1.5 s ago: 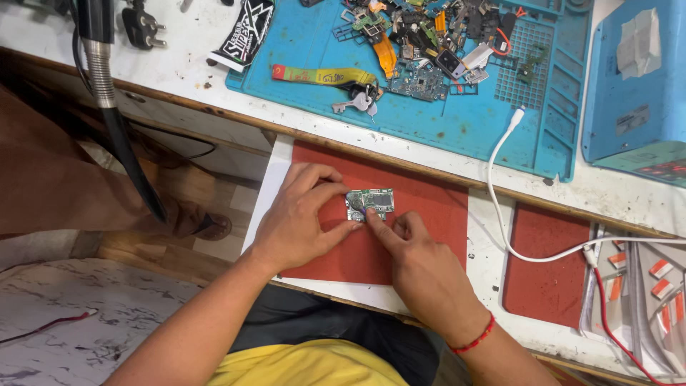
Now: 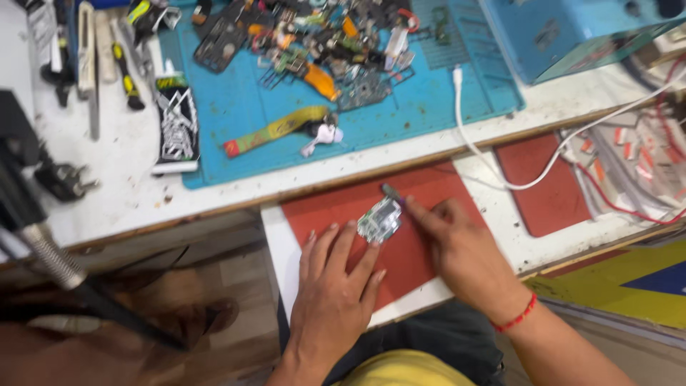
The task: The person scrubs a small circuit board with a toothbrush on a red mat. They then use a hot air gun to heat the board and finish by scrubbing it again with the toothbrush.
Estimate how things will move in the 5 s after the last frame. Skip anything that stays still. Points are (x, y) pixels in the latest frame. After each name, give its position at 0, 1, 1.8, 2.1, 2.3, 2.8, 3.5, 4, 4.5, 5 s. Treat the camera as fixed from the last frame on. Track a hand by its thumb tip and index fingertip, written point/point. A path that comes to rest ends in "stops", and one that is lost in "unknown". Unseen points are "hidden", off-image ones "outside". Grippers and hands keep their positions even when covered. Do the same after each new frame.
small green circuit board: (379, 221) (378, 218) (393, 234) (391, 229) (386, 227) (384, 230) (386, 230) (383, 234) (379, 227) (379, 227)
purple toothbrush: (403, 202) (386, 230) (408, 248) (410, 223) (396, 246) (406, 224) (411, 222) (403, 226) (379, 244) (405, 224)
left hand: (382, 276)/(376, 244) (372, 276)/(365, 246) (394, 259)/(367, 235) (393, 266)/(370, 239) (387, 262)/(362, 235) (389, 265)/(362, 234) (389, 261)/(365, 239) (395, 266)/(368, 238) unknown
right hand: (437, 239)/(410, 199) (425, 265)/(389, 229) (451, 278)/(412, 242) (456, 251)/(417, 219) (444, 270)/(404, 240) (446, 249)/(412, 221) (447, 257)/(411, 229) (443, 253)/(408, 228) (427, 262)/(392, 239) (438, 253)/(411, 227)

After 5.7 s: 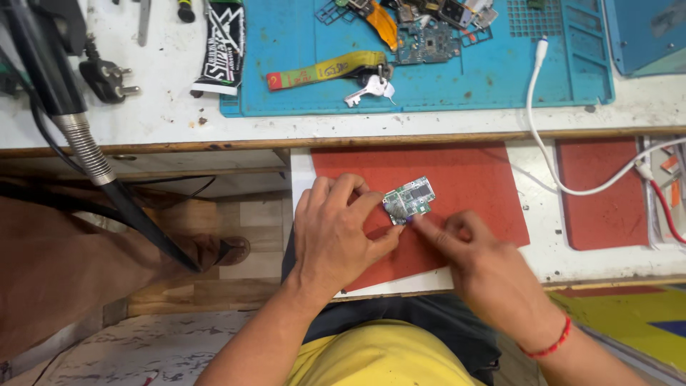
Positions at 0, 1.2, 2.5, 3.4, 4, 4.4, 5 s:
purple toothbrush: (409, 220) (407, 216) (423, 207) (405, 202) (421, 188) (425, 184) (416, 189)
left hand: (393, 233)/(380, 202) (390, 233)/(368, 180) (395, 233)/(387, 198) (391, 233)/(379, 199) (388, 232)/(371, 199) (390, 232)/(376, 194) (390, 234)/(376, 199)
right hand: (458, 250)/(422, 212) (444, 254)/(411, 212) (457, 247)/(431, 202) (448, 239)/(417, 200) (450, 232)/(420, 195) (454, 236)/(420, 195) (453, 238)/(421, 197)

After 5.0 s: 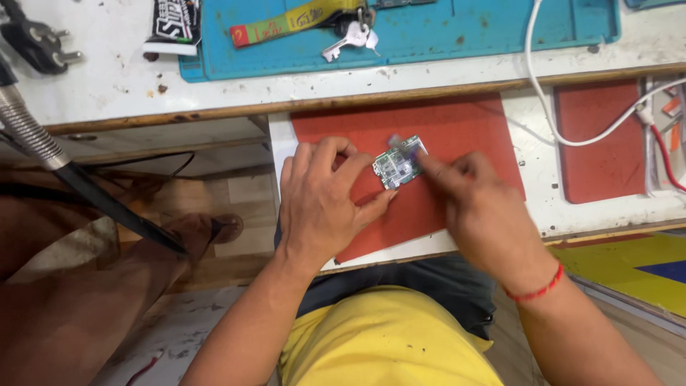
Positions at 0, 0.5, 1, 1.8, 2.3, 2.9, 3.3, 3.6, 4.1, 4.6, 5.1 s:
purple toothbrush: (413, 154) (423, 153) (404, 182) (417, 182) (407, 178) (391, 158) (428, 154) (419, 158) (401, 176) (407, 183) (426, 163)
right hand: (453, 203)/(419, 162) (459, 193)/(432, 151) (460, 212)/(423, 170) (456, 212)/(425, 170) (450, 216)/(413, 177) (433, 208)/(406, 169) (455, 204)/(428, 162) (456, 202)/(423, 161) (449, 206)/(415, 166) (458, 214)/(424, 176) (465, 216)/(429, 171)

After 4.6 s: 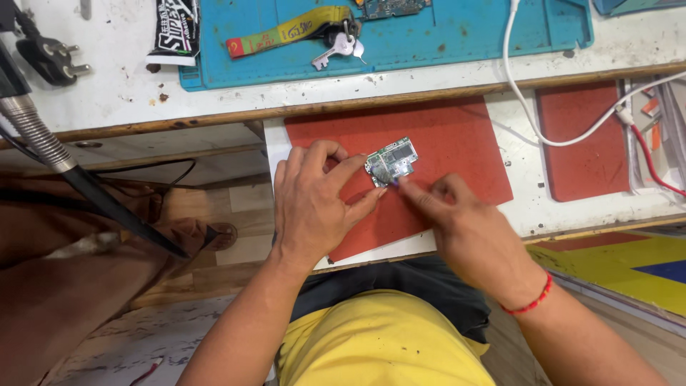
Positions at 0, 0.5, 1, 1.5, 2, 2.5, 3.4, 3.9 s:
purple toothbrush: (394, 182) (412, 162) (414, 170) (411, 154) (382, 177) (374, 195) (343, 176) (365, 184)
left hand: (377, 198)/(362, 163) (377, 198)/(363, 163) (376, 199)/(361, 164) (377, 195)/(362, 162) (386, 197)/(400, 193) (366, 220)/(372, 189) (326, 208)/(341, 183) (342, 208)/(353, 184)
right hand: (444, 211)/(410, 175) (450, 213)/(415, 171) (441, 207)/(418, 167) (434, 199)/(414, 161) (395, 218)/(388, 181) (420, 181)/(409, 165) (408, 176)/(399, 141) (401, 175)/(399, 139)

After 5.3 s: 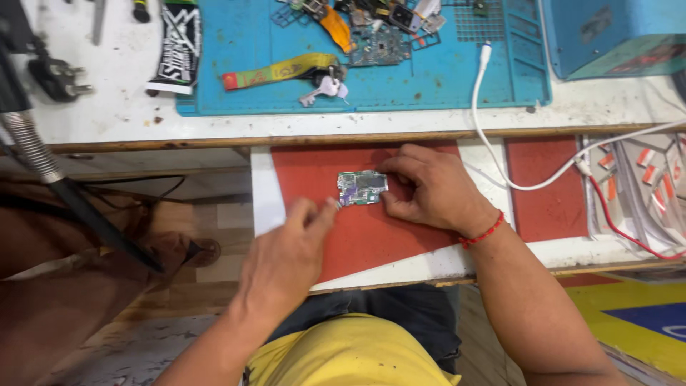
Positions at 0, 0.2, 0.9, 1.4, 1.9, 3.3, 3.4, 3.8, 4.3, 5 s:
purple toothbrush: (340, 200) (331, 197) (329, 193) (337, 196) (335, 196) (343, 209) (331, 192) (340, 204) (344, 201) (351, 213)
right hand: (387, 197)/(381, 167) (389, 195)/(380, 170) (393, 193)/(386, 168) (393, 196)/(387, 170) (391, 192)/(384, 164) (383, 211)/(385, 170) (378, 207)/(386, 167) (386, 210)/(383, 171) (387, 203)/(380, 167) (388, 202)/(381, 164)

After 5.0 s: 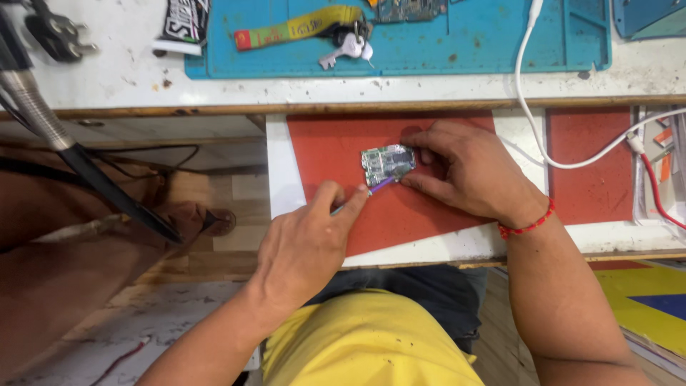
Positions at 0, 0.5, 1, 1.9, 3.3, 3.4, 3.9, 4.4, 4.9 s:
purple toothbrush: (371, 191) (383, 120) (413, 48) stops
black hot air gun with hose: (9, 45) (9, 45) (9, 45) (360, 204) (279, 180) (284, 185) (289, 191) stops
left hand: (336, 204)/(356, 178) (363, 146)/(368, 119) (106, 68)/(126, 40) (348, 224)/(330, 177) (312, 162)/(316, 158) (320, 164)/(321, 159) (324, 171)/(323, 160) (333, 174)/(331, 159) (328, 172)/(325, 158)
right hand: (410, 181)/(407, 139) (412, 181)/(409, 142) (408, 182)/(406, 144) (399, 219)/(419, 151) (420, 173)/(407, 145) (419, 175)/(405, 146) (421, 179)/(409, 150) stops

